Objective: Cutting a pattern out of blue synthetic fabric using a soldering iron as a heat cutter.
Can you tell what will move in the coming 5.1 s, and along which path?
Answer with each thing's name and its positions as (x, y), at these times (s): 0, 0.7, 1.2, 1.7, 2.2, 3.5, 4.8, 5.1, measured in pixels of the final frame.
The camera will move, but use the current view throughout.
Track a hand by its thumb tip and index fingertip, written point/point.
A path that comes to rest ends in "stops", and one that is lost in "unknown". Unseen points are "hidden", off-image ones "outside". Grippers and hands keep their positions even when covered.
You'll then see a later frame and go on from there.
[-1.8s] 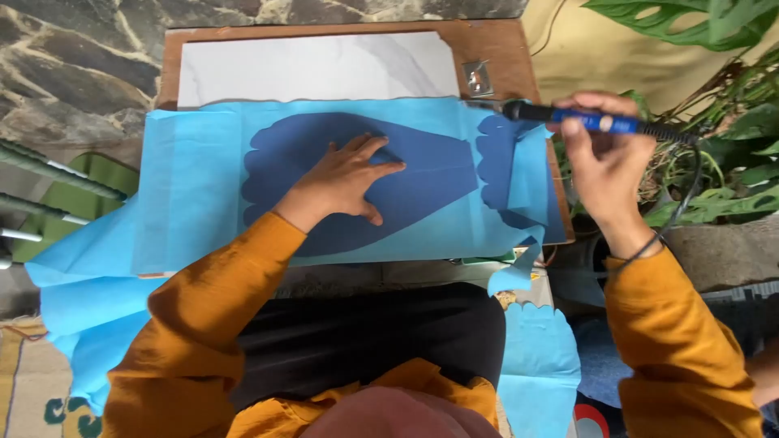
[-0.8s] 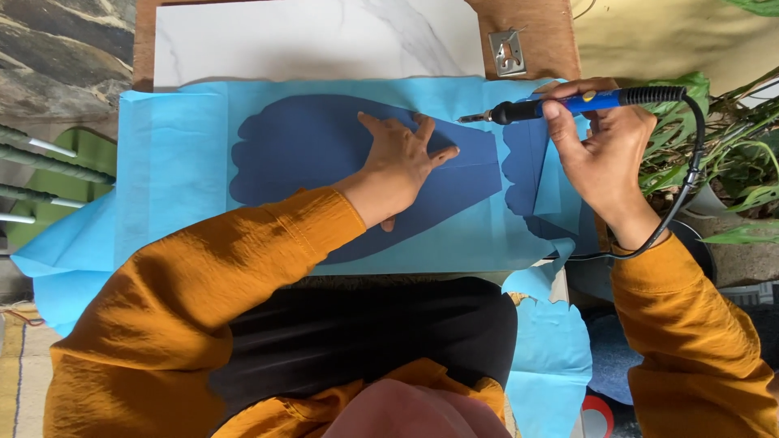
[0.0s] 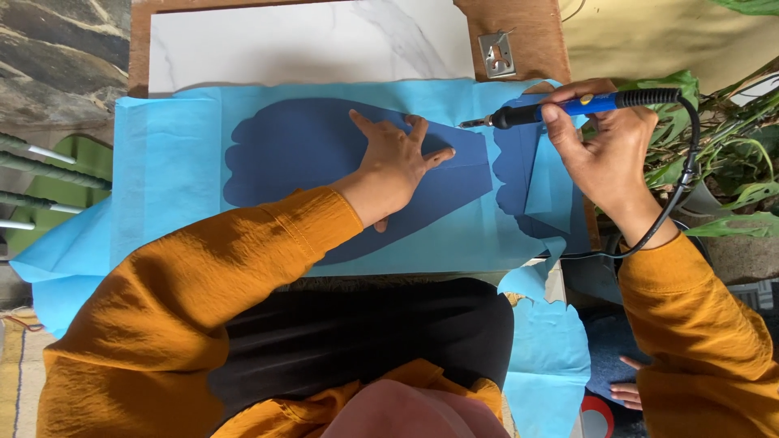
blue and black soldering iron: (554, 109) (579, 116) (595, 115) (546, 114) (533, 112) (469, 92) (400, 78) (385, 75)
left hand: (370, 231)/(452, 149) (370, 231)/(452, 149) (370, 233)/(452, 150) (377, 235)/(429, 139) (382, 236)/(419, 135) (386, 233)/(393, 141) (389, 227)/(367, 140) (390, 227)/(365, 140)
right hand: (549, 106)/(554, 106) (572, 111)/(576, 112) (590, 110)/(595, 107) (533, 111)/(543, 126) (518, 111)/(538, 140) (454, 92)/(464, 92) (378, 80)/(411, 97) (363, 80)/(410, 101)

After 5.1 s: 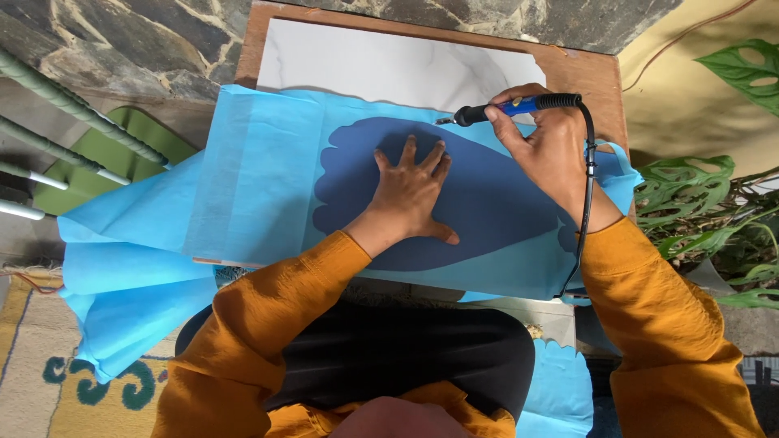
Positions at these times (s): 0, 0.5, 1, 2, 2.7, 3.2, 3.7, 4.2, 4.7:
blue and black soldering iron: (505, 109) (488, 104) (469, 98) (431, 90) (411, 90) (412, 93) (398, 97) (387, 100) (369, 103)
left hand: (457, 244)/(446, 161) (457, 239)/(442, 163) (447, 224)/(433, 162) (449, 226)/(431, 163) (445, 223)/(425, 167) (441, 223)/(424, 166) stops
right hand: (485, 110)/(520, 135) (470, 104)/(501, 127) (454, 98)/(483, 126) (413, 91)/(432, 102) (393, 92)/(410, 99) (395, 95)/(415, 108) (380, 97)/(401, 109) (369, 101)/(396, 115) (352, 104)/(368, 109)

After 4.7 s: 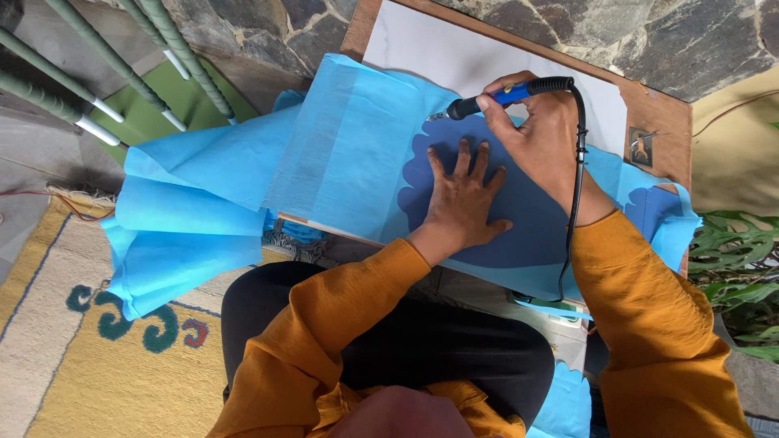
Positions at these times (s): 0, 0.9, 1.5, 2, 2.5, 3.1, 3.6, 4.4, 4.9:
blue and black soldering iron: (498, 99) (493, 105) (496, 107) (503, 114) (493, 108) (482, 115) (478, 123) (478, 119) (479, 126)
left hand: (510, 225)/(503, 170) (511, 225)/(500, 168) (511, 223)/(488, 171) (495, 220)/(487, 172) (495, 220)/(483, 178) (494, 221)/(484, 176) (493, 222)/(480, 181) (491, 222)/(477, 188) (486, 229)/(477, 186)
right hand: (484, 96)/(491, 104) (478, 103)/(488, 112) (479, 106)/(496, 122) (492, 111)/(496, 110) (481, 108)/(485, 105) (468, 111)/(471, 109) (464, 123)/(469, 127) (465, 119)/(468, 120) (472, 124)/(473, 123)

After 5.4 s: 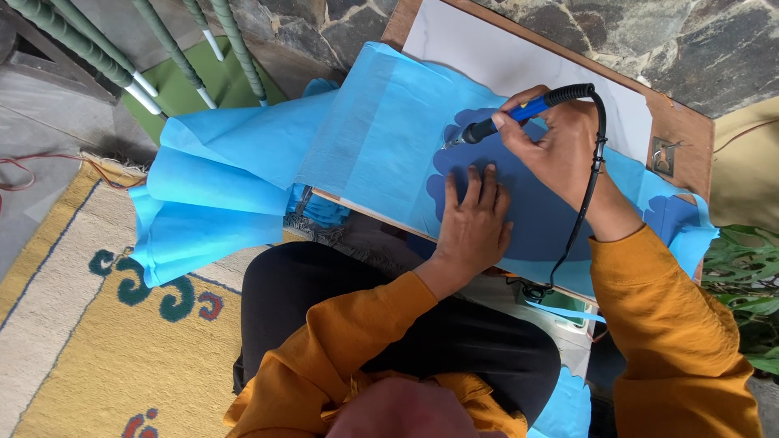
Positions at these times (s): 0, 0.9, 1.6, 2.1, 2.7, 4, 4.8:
blue and black soldering iron: (514, 117) (503, 121) (501, 129) (504, 132) (505, 137) (502, 136) (494, 142)
left hand: (509, 223)/(501, 184) (509, 226)/(499, 187) (506, 227)/(500, 186) (506, 221)/(496, 201) (504, 231)/(499, 206) stops
right hand: (506, 115)/(505, 111) (492, 116)/(494, 112) (489, 128)/(493, 124) (493, 127)/(497, 126) (496, 132)/(500, 133) (494, 132)/(495, 133) (484, 137)/(486, 137)

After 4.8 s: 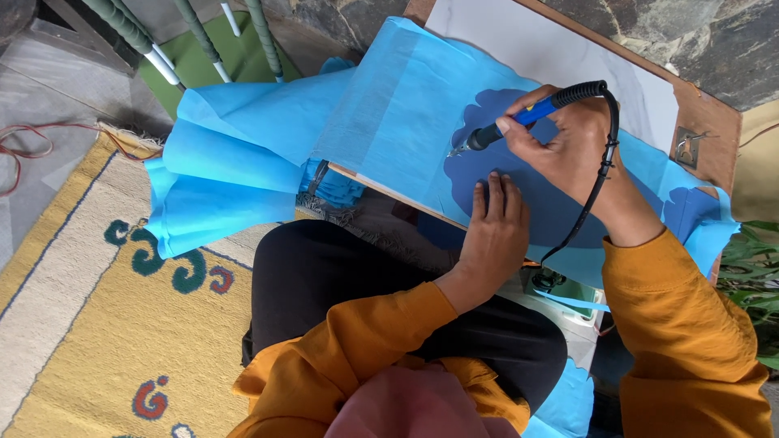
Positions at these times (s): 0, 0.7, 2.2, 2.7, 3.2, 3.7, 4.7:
blue and black soldering iron: (519, 119) (513, 129) (519, 140) (518, 141) (519, 140) (519, 140) hidden
left hand: (522, 221)/(517, 191) (524, 221)/(517, 191) (522, 227)/(515, 191) (525, 228)/(516, 191) (523, 225)/(517, 189) (523, 228)/(516, 191) (487, 191)/(493, 187)
right hand: (508, 114)/(510, 114) (494, 126)/(512, 128) (503, 137)/(508, 138) (504, 140)/(508, 139) (497, 143)/(511, 137) (499, 137)/(509, 133) unknown

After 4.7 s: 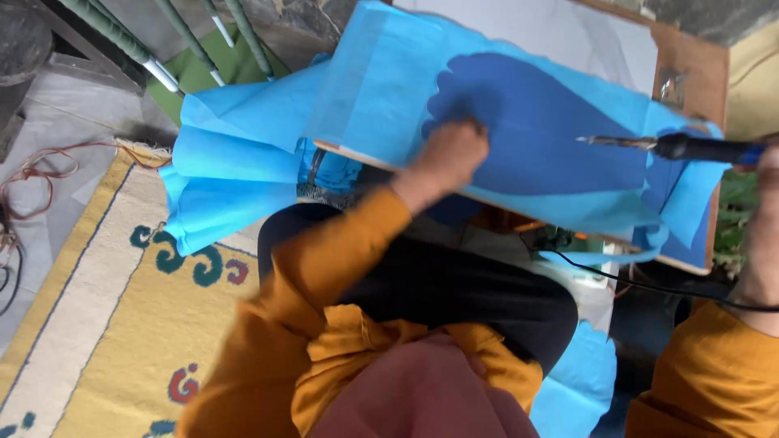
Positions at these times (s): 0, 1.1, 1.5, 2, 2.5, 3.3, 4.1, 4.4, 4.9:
blue and black soldering iron: hidden (494, 180) (486, 176) (482, 173) (483, 180) (488, 187) (512, 193) (513, 191) (526, 196)
left hand: (469, 152)/(474, 148) (468, 152)/(479, 132) (470, 152)/(480, 131) (470, 152)/(481, 130) (472, 152)/(479, 131) (467, 166)/(480, 132) (465, 168)/(482, 131) (464, 166)/(482, 130) (460, 164)/(490, 134)

